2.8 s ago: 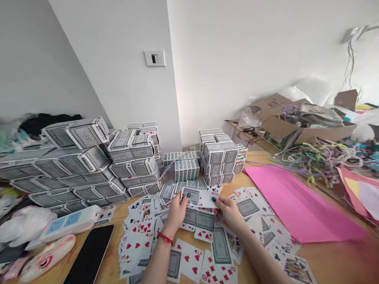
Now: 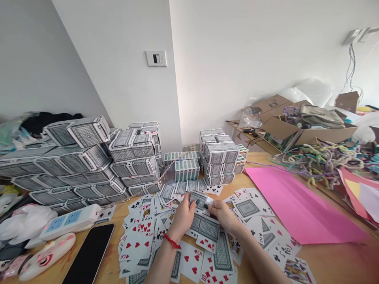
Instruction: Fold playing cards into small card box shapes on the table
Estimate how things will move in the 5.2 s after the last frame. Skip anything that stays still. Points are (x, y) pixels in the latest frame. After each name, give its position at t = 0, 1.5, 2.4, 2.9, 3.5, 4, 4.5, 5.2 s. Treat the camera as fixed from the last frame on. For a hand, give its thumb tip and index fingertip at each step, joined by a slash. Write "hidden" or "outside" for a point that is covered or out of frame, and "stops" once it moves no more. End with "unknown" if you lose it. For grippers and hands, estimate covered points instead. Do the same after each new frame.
L-shaped assembly of folded playing cards: (203, 218) (203, 220) (203, 225) (203, 227) (203, 227) (204, 226) (205, 218) (199, 209)
left hand: (196, 201)/(196, 194) (196, 199)/(196, 193) (198, 201)/(200, 196) (197, 202)/(197, 195) (205, 214)/(200, 196) (201, 203)/(203, 196) (193, 197)/(197, 188) (186, 192)/(193, 189)
right hand: (205, 207)/(211, 214) (205, 207)/(210, 217) (205, 213)/(207, 217) (203, 210)/(205, 215) (204, 208)/(209, 216) (206, 201)/(208, 213) (211, 201)/(207, 196) (210, 202)/(208, 199)

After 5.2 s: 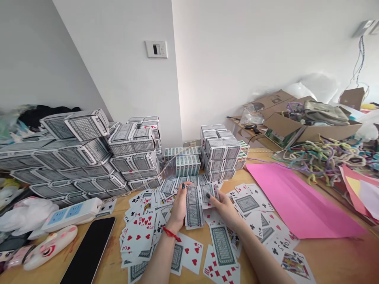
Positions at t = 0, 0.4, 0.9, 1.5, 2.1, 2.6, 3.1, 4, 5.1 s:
L-shaped assembly of folded playing cards: (198, 204) (197, 206) (199, 205) (198, 196) (197, 198) (199, 198) (202, 203) (204, 208) (205, 209)
left hand: (186, 187)/(193, 184) (193, 194)/(193, 188) (194, 193)/(193, 183) (180, 185)/(193, 178) (184, 190)/(190, 184) (185, 191)/(192, 185) (187, 193)/(194, 190) (192, 196)/(199, 191) (191, 192)/(202, 188)
right hand: (210, 197)/(207, 194) (207, 198)/(207, 199) (209, 198)/(210, 197) (225, 187)/(214, 181) (215, 193)/(206, 186) (215, 194)/(209, 193) (213, 194)/(205, 195) (212, 194)/(202, 201) (213, 194)/(202, 200)

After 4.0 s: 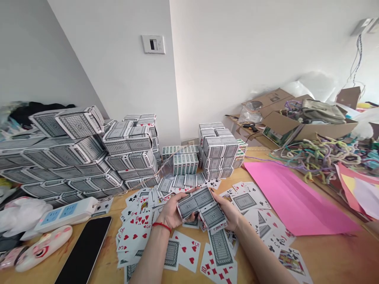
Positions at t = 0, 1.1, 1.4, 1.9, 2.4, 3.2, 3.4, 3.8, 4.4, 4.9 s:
L-shaped assembly of folded playing cards: (201, 207) (202, 208) (203, 208) (205, 210) (197, 196) (199, 208) stops
left hand: (189, 195)/(197, 190) (189, 191)/(200, 187) (189, 191)/(200, 189) (192, 194)/(202, 191) (183, 190)/(188, 182) (193, 189)/(201, 187) stops
right hand: (210, 193)/(200, 200) (210, 192)/(200, 198) (214, 188)/(199, 199) (210, 190)/(197, 203) (219, 184)/(204, 188) (216, 187)/(213, 194) (216, 189)/(213, 192) (215, 190)/(212, 194) stops

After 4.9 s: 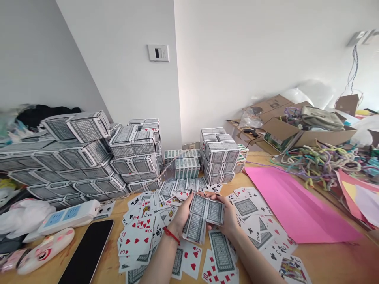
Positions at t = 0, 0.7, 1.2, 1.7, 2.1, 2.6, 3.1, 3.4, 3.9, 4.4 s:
L-shaped assembly of folded playing cards: (201, 215) (180, 194) (200, 229) stops
folded playing card piece: hidden hidden hidden hidden hidden (177, 185) (180, 189) (185, 186) (187, 187) (187, 189)
flat grey-backed playing card: (246, 207) (246, 207) (246, 207) (246, 207) (238, 206) (231, 206) (225, 198) (213, 184) (208, 188) (206, 192)
left hand: (194, 194)/(204, 193) (169, 186)/(176, 179) (190, 194)/(193, 195) (172, 194)/(172, 187) (175, 195)/(175, 188) (180, 192)/(178, 185) (184, 194)/(175, 181) (189, 194)/(178, 178) (192, 195)/(180, 178) (193, 196)/(181, 179)
right hand: (218, 196)/(215, 200) (222, 194)/(218, 193) (212, 198)/(208, 201) (228, 195)/(230, 186) (225, 195)/(226, 185) (231, 206)/(237, 195) (228, 190)/(228, 192) (222, 189)/(220, 190) (216, 191)/(216, 194) (214, 195)/(213, 200)

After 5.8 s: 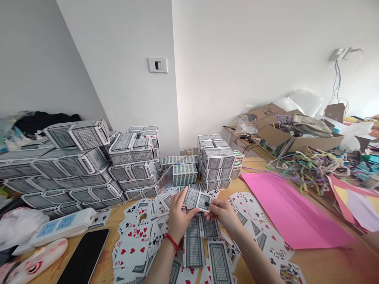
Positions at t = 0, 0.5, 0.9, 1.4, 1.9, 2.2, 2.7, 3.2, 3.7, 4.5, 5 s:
folded playing card piece: (191, 198) (179, 193) (171, 192) (172, 193) (173, 193) (174, 193) (178, 194) (178, 195) (178, 196) (182, 199) (183, 199)
flat grey-backed playing card: (203, 202) (191, 190) (183, 190) (184, 191) (184, 191) (185, 191) (188, 194) (188, 195) (188, 196) hidden hidden
folded playing card piece: hidden hidden (197, 191) (196, 199) (199, 195) (199, 195) (200, 196) (200, 196) (200, 197) (198, 201) (198, 200)
left hand: (197, 207)/(186, 187) (176, 194)/(171, 185) (171, 195)/(167, 188) (172, 195)/(167, 187) (171, 194)/(167, 187) (171, 195)/(168, 187) (174, 196)/(172, 187) (174, 196)/(172, 187) (173, 196)/(173, 188) (180, 198)/(178, 192) (181, 198)/(178, 194)
right hand: (207, 204)/(207, 211) (207, 198)/(203, 200) (200, 197)/(197, 187) (194, 207)/(194, 192) (201, 206)/(201, 192) (199, 206)/(201, 190) (199, 206)/(200, 190) (200, 206)/(200, 189) (201, 207)/(200, 190) (199, 211)/(197, 192) (198, 211)/(197, 192)

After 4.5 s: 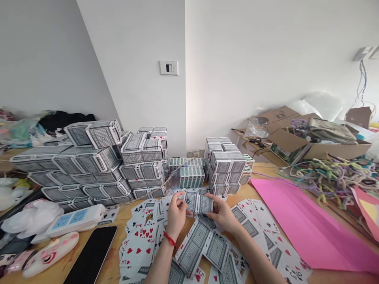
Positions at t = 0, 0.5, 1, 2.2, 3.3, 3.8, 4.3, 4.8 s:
folded playing card piece: (189, 201) (190, 202) (189, 204) (188, 202) (185, 198) stops
folded playing card piece: (205, 204) (205, 204) (205, 206) (204, 204) (201, 197) (199, 196) stops
flat grey-backed playing card: (238, 215) (238, 215) (238, 215) (238, 215) (222, 218) (219, 191) (218, 190) (216, 193)
right hand: (206, 215)/(204, 196) (205, 215)/(204, 196) (205, 215)/(204, 197) (201, 214)/(203, 195) (229, 215)/(230, 209) (226, 190)/(236, 196) (225, 190)/(232, 196) (223, 192)/(231, 197)

